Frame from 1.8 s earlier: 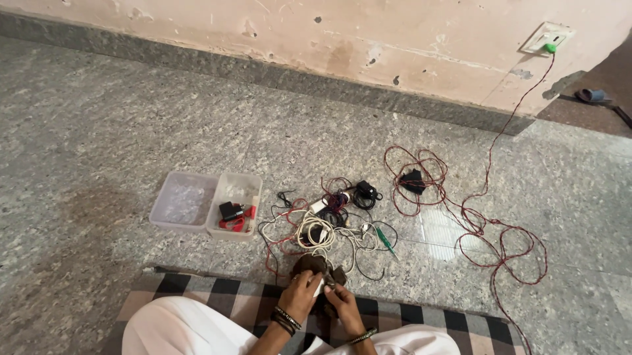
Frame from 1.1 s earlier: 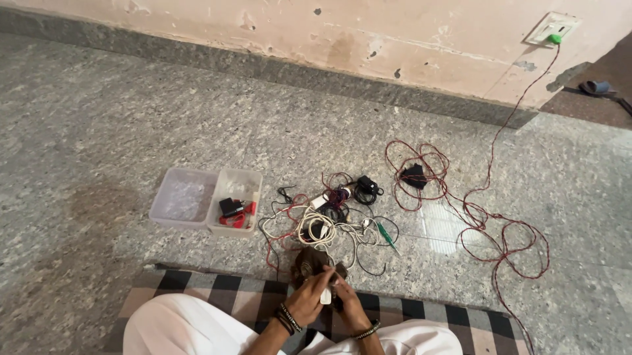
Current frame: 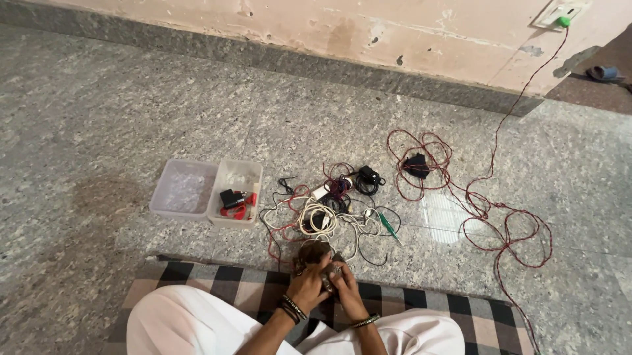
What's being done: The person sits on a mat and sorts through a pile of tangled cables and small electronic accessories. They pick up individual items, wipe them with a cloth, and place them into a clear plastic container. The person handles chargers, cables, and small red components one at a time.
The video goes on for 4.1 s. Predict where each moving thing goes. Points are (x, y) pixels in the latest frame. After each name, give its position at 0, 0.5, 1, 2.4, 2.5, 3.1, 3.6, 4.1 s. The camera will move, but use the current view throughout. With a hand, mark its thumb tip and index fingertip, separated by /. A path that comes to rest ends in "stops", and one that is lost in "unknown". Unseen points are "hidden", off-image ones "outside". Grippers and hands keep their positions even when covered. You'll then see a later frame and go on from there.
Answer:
white USB charger: (325, 284) (333, 285) (309, 261) (317, 268) (323, 266) (326, 267) (321, 265) (332, 275)
left hand: (329, 294)/(327, 254) (338, 298)/(328, 272) (316, 262)/(306, 254) (314, 265)/(309, 260) (320, 268)/(314, 261) (323, 274)/(317, 260) (321, 270)/(313, 258) (325, 282)/(330, 270)
right hand: (332, 272)/(330, 264) (340, 269)/(333, 266) (339, 272)/(341, 257) (317, 289)/(319, 270) (326, 280)/(329, 263) (336, 275)/(335, 264) (329, 276)/(322, 282) (347, 267)/(330, 274)

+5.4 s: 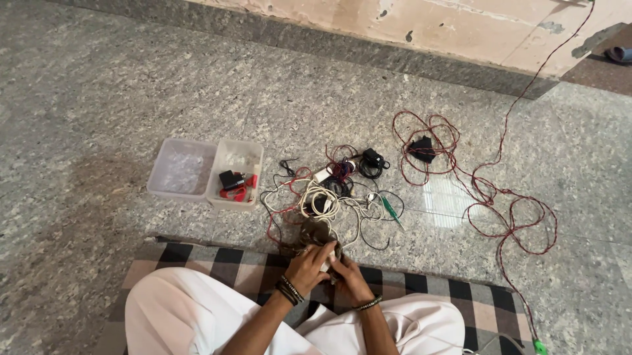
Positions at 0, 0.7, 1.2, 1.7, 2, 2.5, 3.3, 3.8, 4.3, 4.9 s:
white USB charger: (328, 260) (328, 252) (333, 259) (334, 258) (326, 241) (335, 252) (336, 268) (336, 279) (341, 277) (333, 255)
dark brown cloth: (319, 243) (324, 247) (326, 243) (333, 242) (333, 251) (325, 237) (328, 241) (325, 248) (328, 256) (326, 247)
left hand: (328, 278)/(334, 243) (330, 268)/(322, 234) (325, 267)/(330, 251) (324, 263)/(330, 252) (320, 252)/(317, 238) (330, 264)/(324, 235) (321, 269)/(330, 261) (332, 284)/(339, 275) (338, 286)/(348, 269) (324, 278)/(330, 245)
right hand: (335, 258)/(328, 253) (331, 261)/(332, 260) (343, 255)/(338, 254) (343, 253)/(348, 251) (349, 251)/(338, 251) (339, 256)/(336, 253) (349, 251)/(334, 243) (356, 248)/(338, 256) (358, 248)/(349, 264) (330, 259)/(328, 244)

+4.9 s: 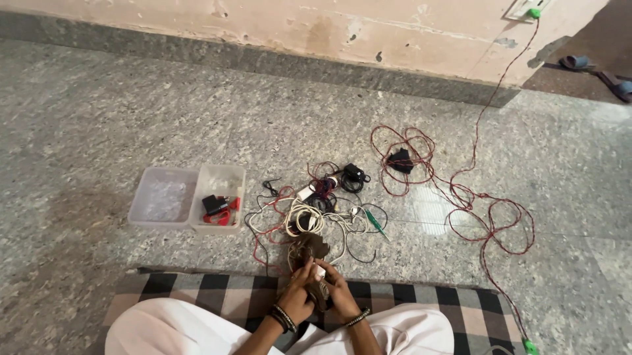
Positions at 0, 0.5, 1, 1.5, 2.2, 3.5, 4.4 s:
dark brown cloth: (312, 264) (320, 266) (312, 257) (312, 258) (318, 269) (309, 286) (310, 293)
left hand: (312, 297)/(316, 262) (311, 296)/(310, 260) (323, 286)/(316, 255) (317, 284)/(320, 258) (320, 283)/(310, 261) (311, 267)/(313, 256) (316, 273)/(308, 259)
right hand: (317, 276)/(314, 262) (322, 276)/(330, 273) (323, 272)/(319, 262) (329, 268)/(321, 266) (330, 271)/(332, 263) (322, 279)/(319, 259) (318, 280)/(320, 268)

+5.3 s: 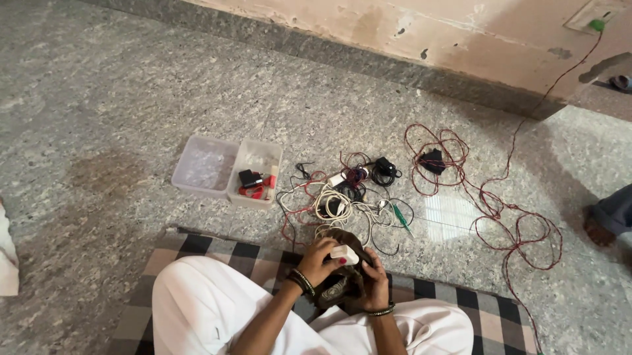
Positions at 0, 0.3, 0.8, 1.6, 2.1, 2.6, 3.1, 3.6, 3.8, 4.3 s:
white USB charger: (345, 255) (358, 282) (271, 177) (275, 188) (272, 189) (272, 194) (266, 200) (266, 194) stops
dark brown cloth: (344, 274) (350, 277) (345, 268) (346, 270) (346, 270) (334, 266) (336, 266) (374, 265) (372, 266) (362, 270)
left hand: (344, 263)/(340, 245) (356, 288)/(352, 273) (278, 186)/(268, 179) (276, 194)/(274, 185) (276, 197)/(273, 187) (290, 206)/(277, 196) (281, 210)/(275, 210) (322, 227)/(324, 223) (330, 229)/(334, 222) (347, 228)/(339, 206)
right hand: (364, 264)/(364, 248) (374, 264)/(368, 247) (378, 258)/(371, 248) (378, 258)/(370, 249) (378, 258)/(370, 250) (337, 280)/(341, 252) (349, 268)/(353, 258) (403, 268)/(408, 265) (396, 267)/(397, 264) (388, 269)/(389, 263)

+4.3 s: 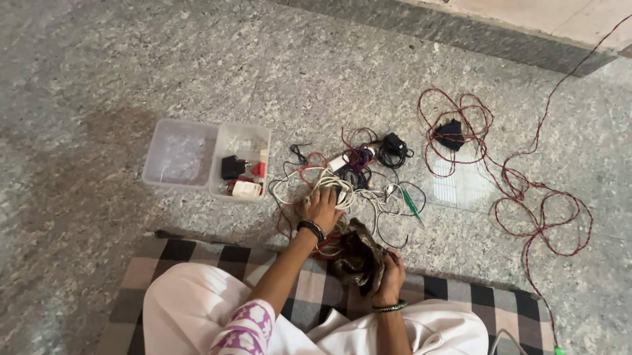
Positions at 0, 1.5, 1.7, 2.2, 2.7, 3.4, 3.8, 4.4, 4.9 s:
dark brown cloth: (357, 257) (337, 276) (339, 289) (365, 249) (339, 244) (377, 241) (339, 265) (345, 270) (347, 271)
black charger with white trim: (335, 195) (352, 244) (339, 248) (315, 234) (320, 240) (329, 249) (332, 258) (344, 258) (342, 255)
coiled white cable: (333, 191) (303, 202) (296, 205) stops
left hand: (341, 212)/(332, 188) (317, 231)/(306, 214) (334, 243)/(330, 239) (309, 231)/(303, 216) (331, 251)/(328, 241) (333, 250)/(326, 229) (337, 258)/(335, 241) (341, 260)/(342, 243) (342, 258)/(339, 239)
right hand: (386, 257)/(387, 250) (358, 252)/(349, 242) (350, 256)/(346, 245) (402, 247)/(383, 234) (352, 246)/(354, 233) (390, 250)/(398, 238) (345, 251)/(346, 238) (360, 236)/(350, 239) (359, 238)/(350, 245)

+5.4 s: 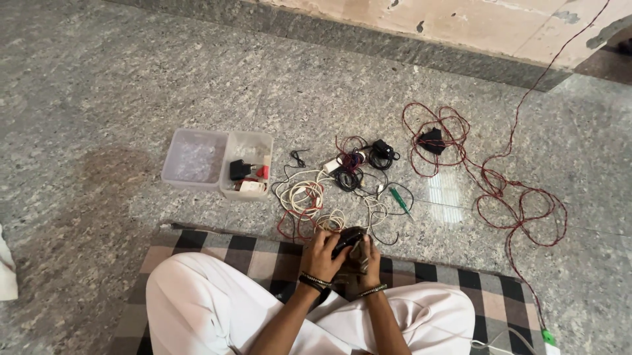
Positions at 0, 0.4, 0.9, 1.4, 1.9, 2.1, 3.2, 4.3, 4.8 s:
dark brown cloth: (354, 263) (346, 241) (345, 254) (341, 253) (351, 264) (340, 257) (342, 263) (342, 259) (350, 251)
left hand: (347, 247)/(338, 235) (343, 268)/(344, 238) (335, 237)/(329, 233) (343, 249)/(335, 235) (341, 243)/(335, 229) (344, 249)/(335, 232) (347, 253)/(330, 222) (340, 253)/(338, 228) (342, 247)/(330, 225)
right hand: (367, 238)/(357, 243) (357, 241)/(350, 238) (351, 240)/(349, 241) (352, 244)/(349, 228) (358, 238)/(352, 236) (353, 242)/(348, 232) (353, 243)/(347, 240) (348, 244)/(342, 237) (355, 241)/(355, 232)

